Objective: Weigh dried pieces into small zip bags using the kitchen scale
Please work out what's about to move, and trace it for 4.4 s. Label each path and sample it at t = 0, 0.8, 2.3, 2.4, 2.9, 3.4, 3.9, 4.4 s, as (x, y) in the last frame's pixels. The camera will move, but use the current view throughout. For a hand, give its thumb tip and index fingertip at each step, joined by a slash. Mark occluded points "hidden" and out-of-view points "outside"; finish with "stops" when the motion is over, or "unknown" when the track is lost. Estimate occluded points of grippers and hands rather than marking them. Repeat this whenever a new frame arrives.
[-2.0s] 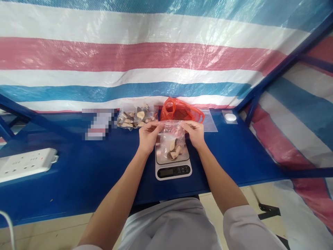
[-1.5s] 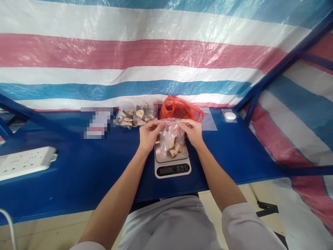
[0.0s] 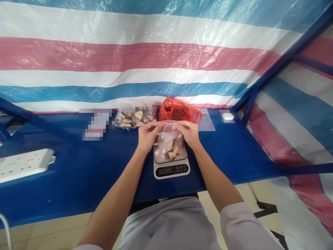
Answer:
left hand: (164, 125)/(163, 125) (168, 126)/(165, 125) (172, 126)/(169, 127) (172, 126)/(169, 127) (171, 126)/(170, 126) (169, 126)/(167, 125) (168, 126)/(166, 126) (163, 123)/(163, 128)

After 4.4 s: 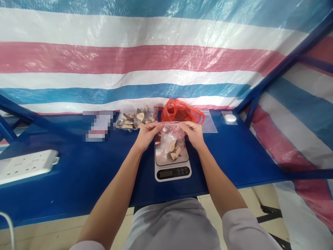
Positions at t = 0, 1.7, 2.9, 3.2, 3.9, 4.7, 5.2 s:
small zip bag of dried pieces: (172, 143) (132, 109) (134, 112) stops
left hand: (165, 125)/(165, 129) (132, 123)/(133, 114) (143, 134)/(144, 126) (147, 141)/(147, 133) (150, 141)/(147, 130) stops

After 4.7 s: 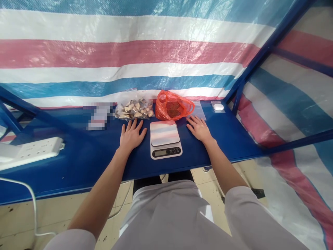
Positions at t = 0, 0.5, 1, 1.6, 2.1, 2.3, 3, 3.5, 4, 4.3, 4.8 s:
small zip bag of dried pieces: (131, 103) (131, 103) (131, 103) (131, 103) (131, 103) (128, 102) (123, 99) (129, 103) (150, 116) (155, 119) (158, 122)
left hand: (145, 129)/(142, 121) (145, 129)/(142, 121) (145, 129)/(142, 121) (137, 117)/(137, 110) (136, 113)/(138, 104) (134, 115)/(137, 103) (129, 106)/(133, 104) (129, 103)/(129, 99) (147, 115)/(144, 112) (149, 118)/(147, 115) (150, 118)/(147, 116)
right hand: (188, 125)/(186, 119) (188, 125)/(186, 119) (188, 125)/(186, 119) (185, 124)/(183, 119) (185, 124)/(183, 120) (184, 124)/(183, 120) (186, 123)/(184, 119) (188, 122)/(184, 118) (169, 114)/(166, 108) (166, 114)/(164, 110) (168, 115)/(167, 112)

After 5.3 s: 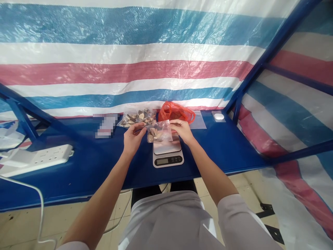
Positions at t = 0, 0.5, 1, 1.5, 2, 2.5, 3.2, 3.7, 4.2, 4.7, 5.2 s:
small zip bag of dried pieces: (159, 132) (162, 134) (160, 135) (159, 135) (159, 135) (159, 136) (159, 134) (158, 130) (152, 131) (142, 121) (132, 106)
left hand: (148, 129)/(145, 125) (162, 130)/(163, 129) (163, 127)/(161, 127) (163, 126)/(162, 128) (163, 126)/(161, 129) (162, 129)/(160, 131) (161, 127)/(160, 127) (163, 139)/(156, 118) (156, 138)/(152, 120) (140, 114)/(141, 118) (127, 98)/(126, 102)
right hand: (168, 125)/(168, 123) (164, 124)/(163, 123) (163, 127)/(162, 123) (163, 128)/(162, 124) (161, 131)/(160, 130) (164, 128)/(164, 129) (162, 130)/(160, 130) (159, 127)/(158, 126) (154, 127)/(153, 127) (148, 114)/(147, 113) (138, 112)/(138, 110)

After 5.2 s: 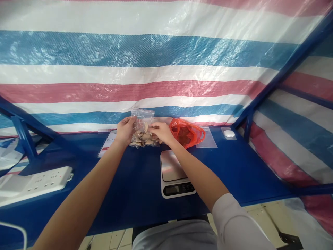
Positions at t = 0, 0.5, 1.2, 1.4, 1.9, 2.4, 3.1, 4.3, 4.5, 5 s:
red plastic bag: (186, 133) (186, 133) (186, 132) (187, 133) (183, 132) (179, 135) (183, 134) stops
digital kitchen scale: (175, 173) (175, 173) (175, 173) (175, 173) (175, 173) (175, 173) (177, 170) (186, 161) (185, 162) (184, 164)
left hand: (137, 115)/(136, 119) (145, 135)/(146, 132) (170, 138)/(172, 134) (186, 140)/(187, 139) (180, 134)/(180, 135) unknown
right hand: (148, 130)/(147, 128) (147, 129)/(146, 129) (184, 141)/(178, 138) (192, 140)/(187, 136) (190, 140)/(186, 137) (188, 140)/(186, 136) (191, 158)/(188, 153) (196, 148)/(194, 145) (195, 150)/(193, 147) (190, 136)/(184, 136)

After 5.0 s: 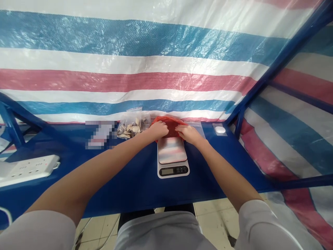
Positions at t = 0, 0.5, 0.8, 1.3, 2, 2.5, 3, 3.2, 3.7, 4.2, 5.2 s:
small zip bag of dried pieces: (133, 121) (133, 121) (133, 121) (133, 121) (133, 121) (134, 122) (135, 121) (136, 118) (146, 127) (149, 143) (150, 145)
left hand: (164, 132)/(165, 136) (158, 132)/(163, 128) (160, 131)/(164, 129) (156, 126)/(161, 125) (133, 125)/(135, 122) (131, 124)/(133, 118) (135, 124)/(136, 120) (135, 122)/(135, 117) (145, 126)/(145, 120) (152, 140)/(153, 136) (161, 131)/(158, 136)
right hand: (179, 131)/(173, 131) (183, 132)/(182, 133) (184, 131)/(181, 133) (179, 128)/(174, 126) (150, 129)/(145, 126) (139, 120)/(138, 121) (137, 118)/(136, 117) (137, 115)/(137, 114) (148, 126)/(150, 124) (158, 135)/(157, 133) (159, 136)/(158, 134)

